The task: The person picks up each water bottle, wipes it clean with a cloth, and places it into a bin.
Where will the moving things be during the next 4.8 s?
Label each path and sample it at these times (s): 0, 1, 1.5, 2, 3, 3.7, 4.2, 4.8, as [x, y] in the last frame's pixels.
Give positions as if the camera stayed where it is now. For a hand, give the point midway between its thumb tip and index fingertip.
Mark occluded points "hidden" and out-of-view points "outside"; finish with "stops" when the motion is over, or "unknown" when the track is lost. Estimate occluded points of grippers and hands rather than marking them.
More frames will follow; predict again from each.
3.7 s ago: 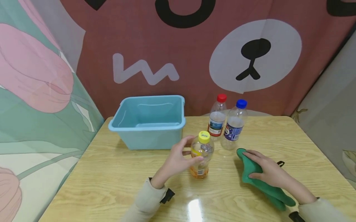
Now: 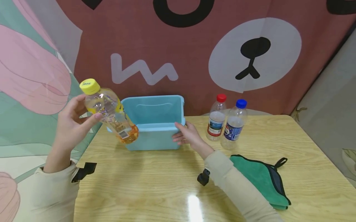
yellow-capped plastic bottle: [110, 112] [122, 92] [126, 95] [131, 99] [136, 113] stops
left hand: [99, 105] [111, 81] [117, 81] [123, 89] [132, 107] [133, 106] [129, 105] [122, 105]
right hand: [178, 122] [178, 122] [178, 122] [178, 122] [178, 122] [178, 123] [178, 122] [186, 120]

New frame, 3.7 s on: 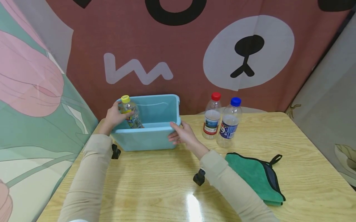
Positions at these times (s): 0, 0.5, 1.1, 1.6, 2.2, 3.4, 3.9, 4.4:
left hand: [127, 106] [124, 105] [117, 105] [127, 108] [151, 121] [180, 147] [183, 147] [187, 147]
right hand: [173, 122] [173, 122] [182, 119] [187, 124] [199, 134] [228, 172] [232, 184] [231, 185]

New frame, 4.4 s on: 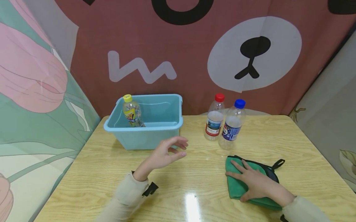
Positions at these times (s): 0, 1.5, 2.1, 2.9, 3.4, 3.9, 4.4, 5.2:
green cloth: [255, 181] [266, 178] [267, 173] [268, 173] [269, 174] [271, 176] [272, 177] [269, 178]
red-capped plastic bottle: [215, 117] [215, 117] [215, 117] [216, 117] [214, 116] [211, 117] [211, 122] [211, 129]
left hand: [189, 148] [211, 120] [213, 111] [215, 112] [215, 112] [211, 113] [212, 118] [212, 125]
right hand: [232, 187] [258, 162] [265, 156] [267, 155] [268, 156] [270, 157] [271, 158] [268, 159]

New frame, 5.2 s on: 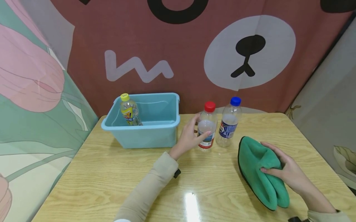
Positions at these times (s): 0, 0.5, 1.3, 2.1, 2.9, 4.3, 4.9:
green cloth: [263, 173] [261, 173] [248, 165] [231, 158] [228, 159] [225, 162] [222, 167]
red-capped plastic bottle: [207, 126] [206, 134] [205, 146] [207, 153] stops
left hand: [208, 123] [207, 131] [206, 143] [208, 151] stops
right hand: [262, 155] [261, 155] [250, 151] [229, 145] [224, 140] [216, 148] [215, 155]

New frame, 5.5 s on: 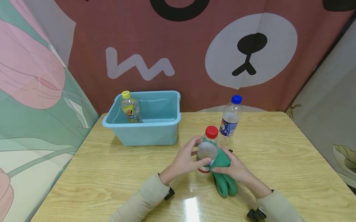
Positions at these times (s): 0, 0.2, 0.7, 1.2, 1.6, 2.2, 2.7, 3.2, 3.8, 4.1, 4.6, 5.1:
green cloth: [223, 168] [224, 169] [229, 166] [230, 158] [228, 156] [226, 155] [225, 157] [224, 161] [223, 168] [224, 170] [228, 167] [232, 157]
right hand: [215, 156] [217, 155] [223, 152] [225, 144] [220, 142] [216, 143] [215, 144] [215, 148] [213, 154] [216, 155] [221, 152] [225, 144]

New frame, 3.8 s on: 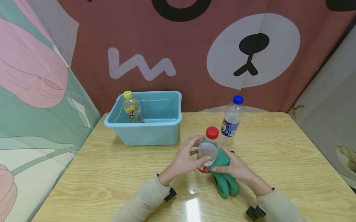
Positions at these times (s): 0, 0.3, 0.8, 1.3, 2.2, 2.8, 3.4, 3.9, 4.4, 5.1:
green cloth: [224, 169] [225, 170] [229, 167] [233, 158] [230, 155] [229, 155] [227, 156] [224, 160] [222, 165] [227, 163]
right hand: [214, 155] [217, 155] [222, 152] [226, 144] [218, 142] [217, 142] [217, 144] [217, 148] [216, 152] [220, 149]

